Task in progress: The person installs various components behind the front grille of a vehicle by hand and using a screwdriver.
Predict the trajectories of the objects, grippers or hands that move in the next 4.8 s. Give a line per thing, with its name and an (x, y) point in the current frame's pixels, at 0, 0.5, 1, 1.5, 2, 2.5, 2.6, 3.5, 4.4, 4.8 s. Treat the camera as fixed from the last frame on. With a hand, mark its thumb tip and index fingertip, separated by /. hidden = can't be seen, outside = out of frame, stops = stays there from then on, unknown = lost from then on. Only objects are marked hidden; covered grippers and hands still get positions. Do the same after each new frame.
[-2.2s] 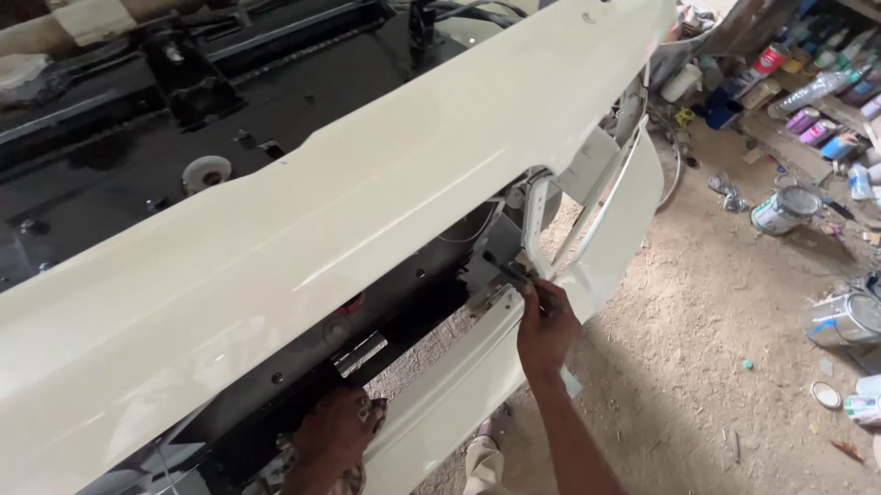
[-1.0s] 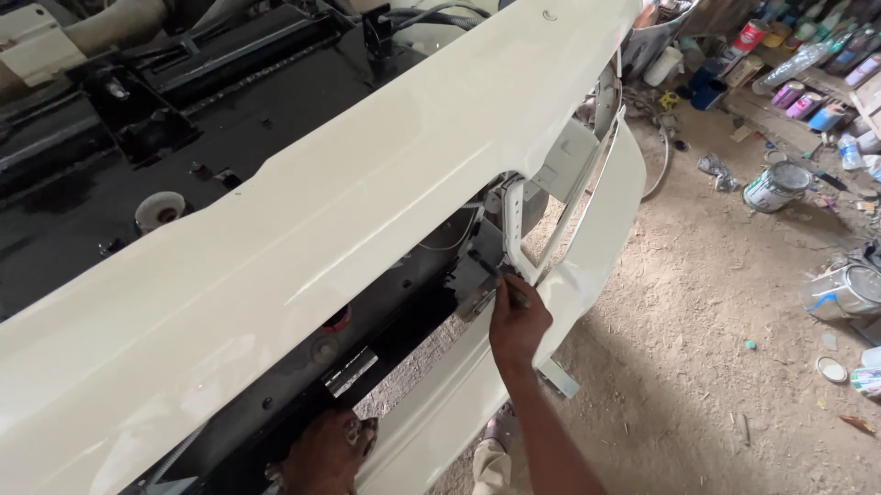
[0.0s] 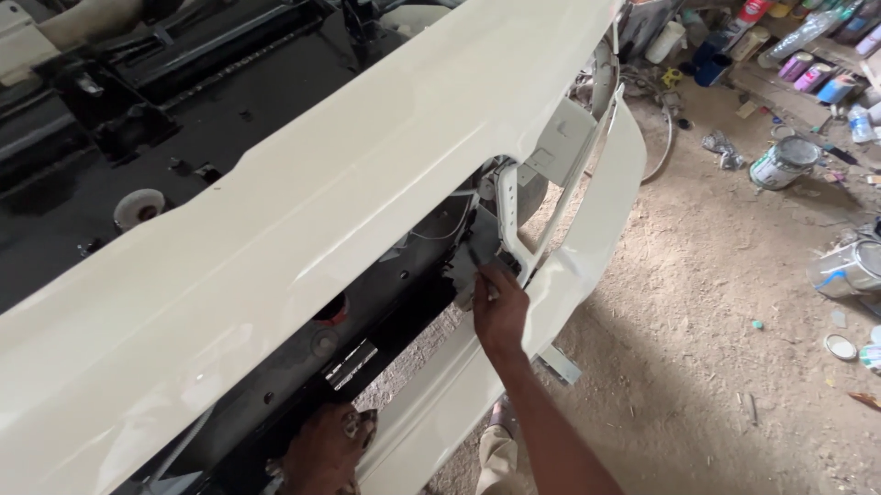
small dark-handled paintbrush: (480, 269) (480, 276) (484, 269) (495, 256) (504, 253) (488, 279) (489, 275) (481, 267) (468, 264) (473, 258)
brown patterned cloth rag: (354, 435) (353, 432) (353, 432) (354, 433) (368, 416) (375, 421) (378, 422) (377, 431) (382, 431) (376, 437)
left hand: (371, 424)/(351, 414) (369, 423)/(349, 416) (370, 423)/(351, 419) (370, 425)/(353, 423) (388, 404)/(376, 397) (391, 412)/(377, 397) (392, 413)/(379, 399) (387, 419)/(380, 398) (384, 418)/(388, 395) (381, 417)/(385, 403)
right hand: (479, 278)/(479, 268) (480, 280)/(482, 271) (487, 271)/(490, 265) (503, 263)/(506, 261) (508, 261)/(509, 261) (492, 286)/(493, 281) (496, 277)/(498, 273) (489, 302)/(478, 284) (483, 290)/(471, 278) (484, 308)/(470, 295)

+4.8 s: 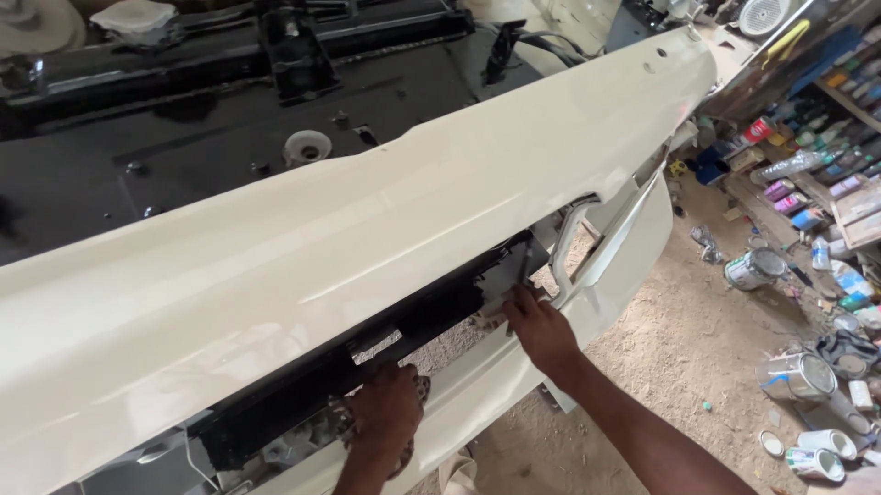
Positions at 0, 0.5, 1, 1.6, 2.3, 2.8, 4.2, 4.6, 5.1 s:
small dark-handled paintbrush: (522, 274) (508, 276) (513, 277) (510, 268) (510, 293) (481, 293) (520, 284) (506, 268) (514, 279)
right hand: (519, 319)/(511, 305) (508, 317)/(498, 301) (502, 298)/(497, 286) (507, 285)/(503, 266) (500, 327)/(491, 305) (480, 309)/(477, 296) (538, 283)/(535, 280) (518, 262)/(511, 258) (530, 277)/(523, 271)

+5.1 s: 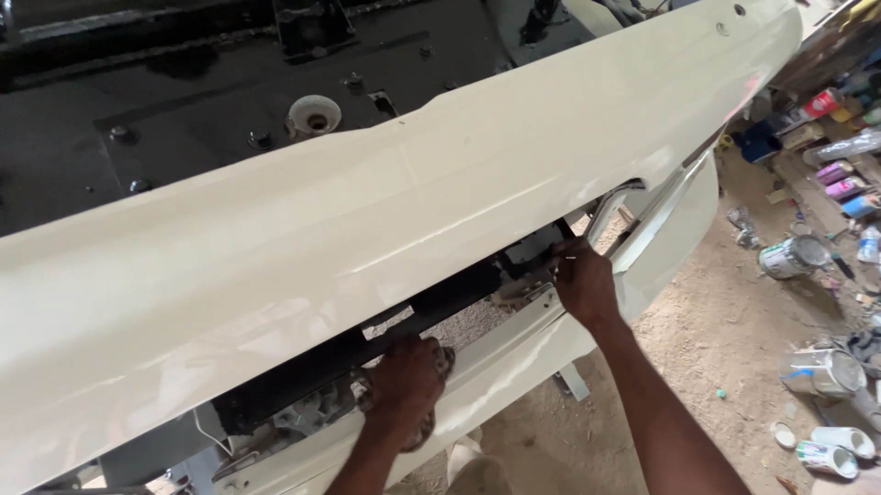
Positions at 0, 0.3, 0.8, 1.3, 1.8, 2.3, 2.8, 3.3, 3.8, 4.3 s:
small dark-handled paintbrush: (546, 258) (537, 246) (519, 262) (524, 261) (528, 260) (554, 265) (562, 263) (524, 250) (546, 249) (527, 272)
right hand: (565, 258)/(558, 250) (556, 252)/(549, 242) (512, 257)/(515, 252) (434, 256)/(437, 235) (554, 261)/(550, 259) (565, 269)/(564, 265) (573, 265)/(574, 260) (535, 246)/(528, 241) (560, 248)/(558, 243) (544, 283)/(528, 274)

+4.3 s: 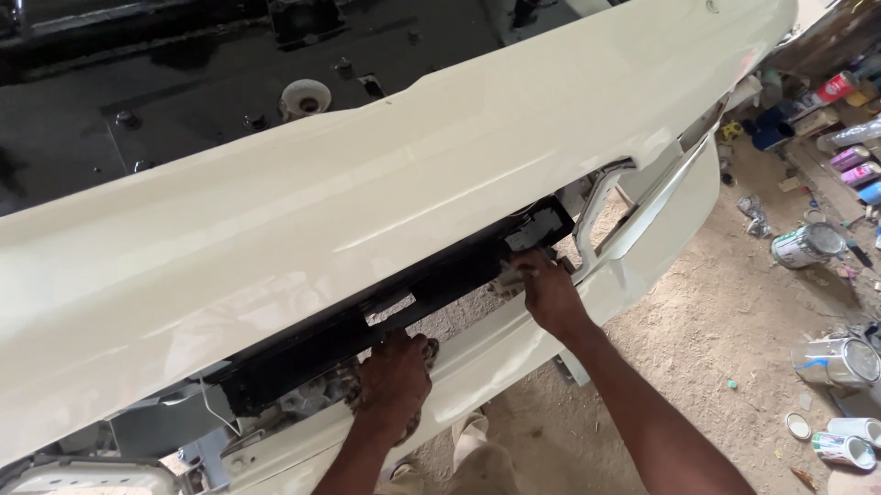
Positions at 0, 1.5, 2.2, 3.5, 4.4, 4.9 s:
small dark-handled paintbrush: (518, 264) (538, 272) (549, 265) (543, 261) (525, 267) (554, 251)
right hand: (535, 274)/(519, 265) (539, 272)/(547, 270) (560, 262)/(564, 262) (534, 281)/(531, 267) (525, 276)/(521, 272) (549, 257)/(553, 254)

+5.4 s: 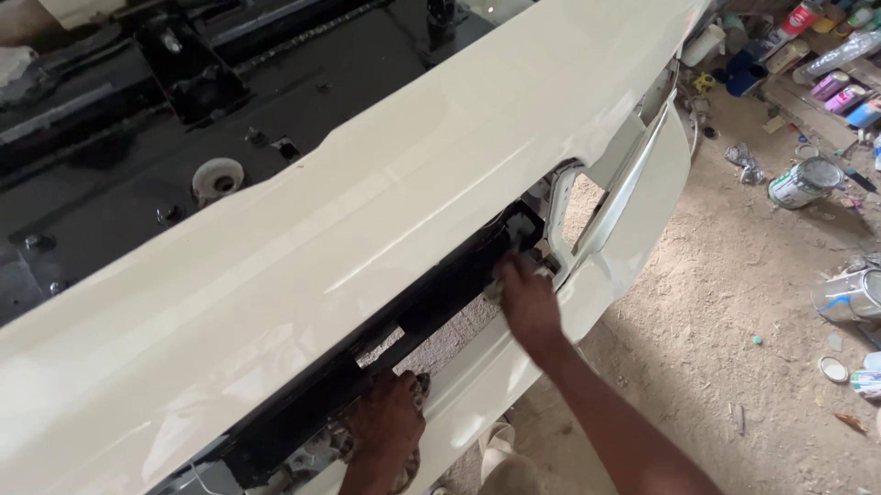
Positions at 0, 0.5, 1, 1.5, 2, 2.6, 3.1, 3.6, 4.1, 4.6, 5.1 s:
small dark-handled paintbrush: (511, 257) (523, 258) (521, 253) (534, 267) (530, 260) (536, 252) (532, 250) (430, 288) (439, 277) (534, 273) (526, 280)
right hand: (510, 289)/(504, 270) (520, 298)/(510, 275) (521, 288)/(512, 267) (535, 271)/(539, 260) (523, 277)/(522, 260) (533, 276)/(527, 257) (530, 269)/(528, 252) (402, 293)/(404, 288) (427, 280)/(427, 287) (537, 281)/(540, 267) (524, 281)/(520, 270)

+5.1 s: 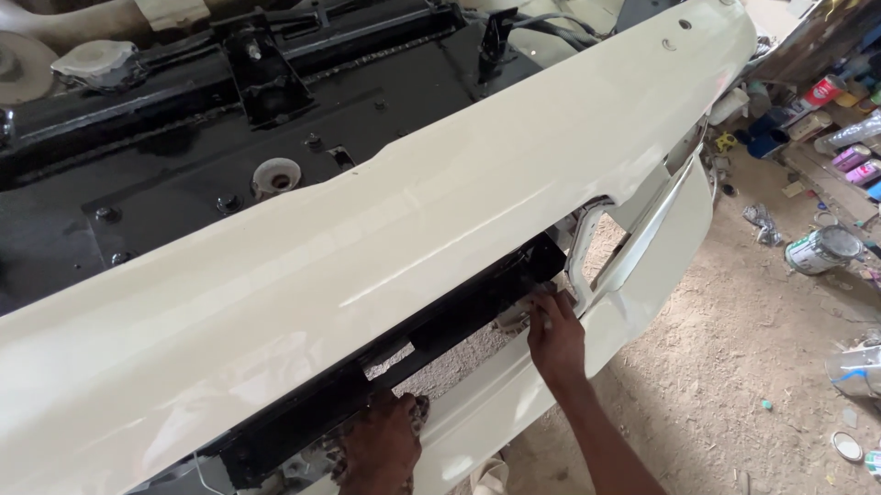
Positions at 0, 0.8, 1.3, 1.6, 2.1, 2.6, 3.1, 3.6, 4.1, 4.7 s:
small dark-handled paintbrush: (538, 305) (532, 306) (543, 288) (554, 297) (478, 303) hidden hidden hidden (275, 427) (234, 468)
brown patterned cloth rag: (405, 425) (406, 426) (409, 427) (406, 423) (375, 481) outside outside outside outside outside
left hand: (407, 422)/(412, 408) (413, 425)/(412, 409) (411, 424)/(414, 407) (407, 409)/(404, 395) (382, 461)/(363, 450) outside outside outside outside outside
right hand: (536, 306)/(532, 295) (536, 310)/(534, 299) (543, 314)/(537, 297) (560, 308)/(565, 298) (480, 307)/(484, 305) (432, 268)/(433, 259) (427, 252)/(436, 232) (401, 338)/(399, 325) (300, 398)/(298, 389) (268, 427)/(268, 415)

